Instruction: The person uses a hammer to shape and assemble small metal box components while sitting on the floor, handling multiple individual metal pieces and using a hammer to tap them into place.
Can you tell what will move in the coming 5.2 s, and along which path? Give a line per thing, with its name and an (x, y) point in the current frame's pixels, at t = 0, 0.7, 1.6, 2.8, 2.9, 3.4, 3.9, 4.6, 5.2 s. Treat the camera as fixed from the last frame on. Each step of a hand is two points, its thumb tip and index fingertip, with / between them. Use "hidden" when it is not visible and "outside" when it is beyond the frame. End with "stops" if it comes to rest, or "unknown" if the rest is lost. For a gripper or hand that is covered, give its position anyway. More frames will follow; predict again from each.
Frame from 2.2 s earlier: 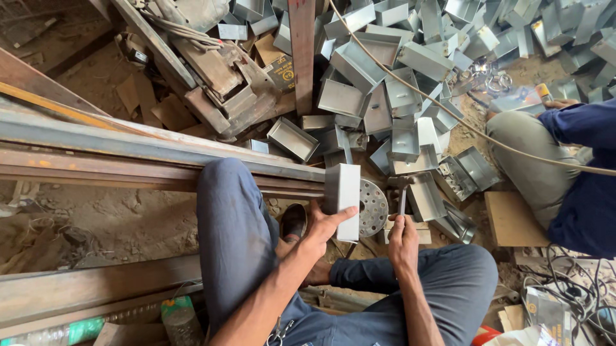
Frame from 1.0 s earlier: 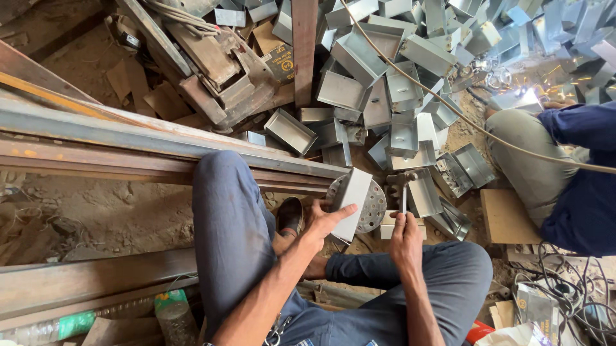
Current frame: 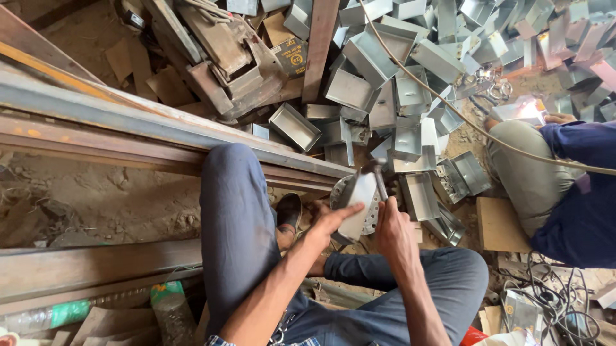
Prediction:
rectangular sheet-metal box: (355, 206) (351, 199) (355, 190) (354, 186) (358, 184) (362, 181) (371, 188) (353, 212) (354, 183)
ball-peen hammer: (380, 185) (408, 195) (417, 211) (390, 213) (407, 209) (431, 206) (402, 209) (408, 211) (401, 208)
left hand: (361, 208)/(315, 206) (360, 205)/(321, 198) (357, 190)/(341, 181) (355, 184)/(354, 175) (356, 182)/(349, 171) (364, 181)/(351, 171) (379, 195)/(359, 154) (366, 199)/(362, 182) (374, 207)/(336, 163)
right hand: (389, 202)/(391, 201) (403, 215)/(398, 224) (411, 231)/(402, 237) (382, 233)/(382, 238) (396, 232)/(395, 239) (421, 229)/(414, 234) (399, 227)/(390, 230) (404, 226)/(395, 229) (397, 225)/(389, 228)

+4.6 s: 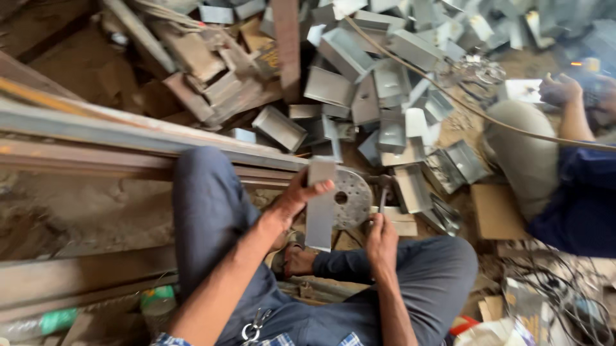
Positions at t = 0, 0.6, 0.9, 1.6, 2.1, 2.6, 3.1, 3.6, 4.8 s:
rectangular sheet-metal box: (321, 204) (321, 175) stops
ball-peen hammer: (382, 199) (376, 196) (364, 198) (362, 200) stops
left hand: (329, 188)/(330, 174) (342, 196)/(302, 157) (345, 196)/(306, 155) (343, 197)/(299, 158) stops
right hand: (379, 214)/(372, 217) (372, 213)/(366, 218) (362, 214)/(367, 210) (359, 222)/(366, 207) stops

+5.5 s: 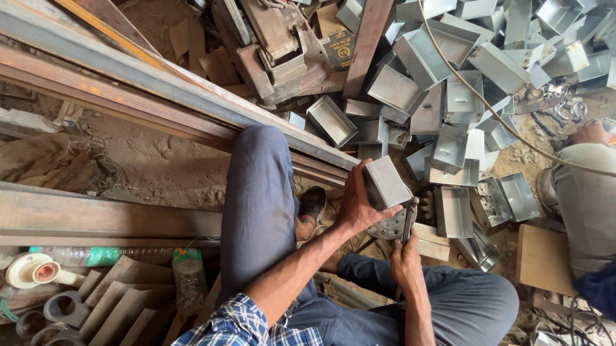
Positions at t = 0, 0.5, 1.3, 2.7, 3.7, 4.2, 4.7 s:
ball-peen hammer: (407, 220) (408, 220) (407, 220) (407, 222) (406, 222) (409, 218) (467, 243)
right hand: (398, 240)/(412, 223) (398, 241)/(412, 223) (398, 241)/(412, 223) (397, 244)/(411, 226) (397, 244)/(411, 225) (404, 237)/(423, 217) (456, 273)/(473, 244)

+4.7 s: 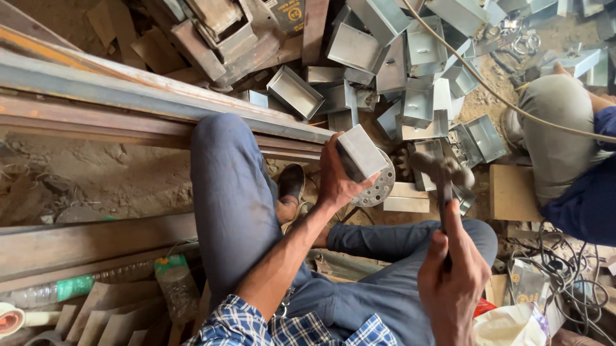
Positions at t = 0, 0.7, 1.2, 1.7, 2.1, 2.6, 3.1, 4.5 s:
rectangular sheet-metal box: (360, 154) (360, 156) (360, 156) (360, 164) (339, 189) (337, 187) (338, 188) (347, 182)
ball-peen hammer: (445, 197) (388, 198) (439, 194) (432, 189) (399, 169) (376, 163) (393, 165) (405, 173)
left hand: (377, 175)/(339, 134) (374, 179)/(341, 134) (376, 179)/(343, 135) (377, 185)/(334, 130) (346, 169)/(333, 159) (344, 166)/(336, 156) (345, 167)/(340, 159) (347, 168)/(344, 175)
right hand: (438, 229)/(451, 197) (403, 232)/(407, 198) (428, 222)/(450, 195) (427, 217)/(449, 186) (399, 201)/(407, 169) (380, 200)/(378, 166) (389, 201)/(394, 170) (397, 208)/(407, 181)

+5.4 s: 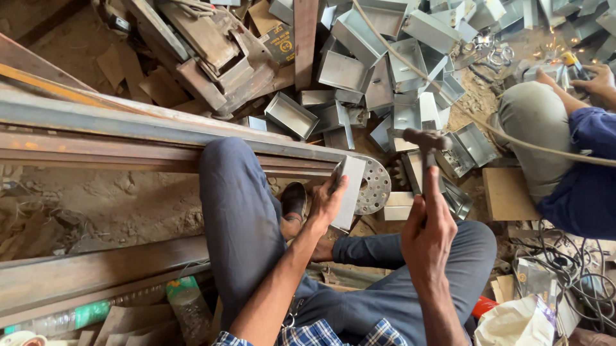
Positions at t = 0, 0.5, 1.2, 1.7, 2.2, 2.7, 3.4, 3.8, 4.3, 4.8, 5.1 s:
rectangular sheet-metal box: (346, 192) (349, 192) (349, 195) (348, 194) (350, 193) (349, 192) (348, 195) (345, 196) (346, 199) (340, 202) (344, 205)
ball-peen hammer: (428, 163) (427, 156) (374, 165) (363, 162) (387, 162) (396, 180) (405, 206) (395, 211) stops
left hand: (346, 176)/(341, 171) (347, 176)/(344, 177) (350, 179)/(342, 179) (347, 179)/(347, 184) (350, 177)/(341, 173) (348, 178)/(344, 177) (359, 200)/(340, 187) (361, 221)/(322, 182) (362, 230)/(326, 183) (364, 231)/(311, 184) (361, 224)/(333, 188)
right hand: (418, 202)/(432, 168) (420, 194)/(432, 161) (381, 193)/(380, 163) (374, 190)/(368, 158) (388, 190)/(385, 160) (392, 211)/(397, 185) (400, 219)/(408, 197) (398, 230)/(400, 209) (390, 234)/(396, 208) (392, 233)/(405, 204) (391, 233)/(402, 207)

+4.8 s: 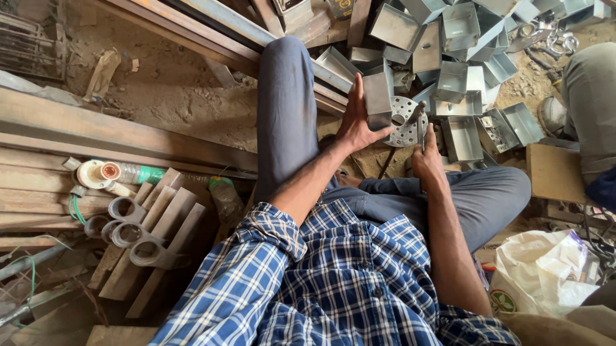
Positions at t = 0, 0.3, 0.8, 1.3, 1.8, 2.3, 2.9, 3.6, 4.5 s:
left hand: (394, 131)/(355, 75) (393, 122)/(375, 77) stops
right hand: (418, 145)/(435, 121) (417, 147)/(431, 126) (418, 147)/(427, 126) (415, 146)/(423, 121) stops

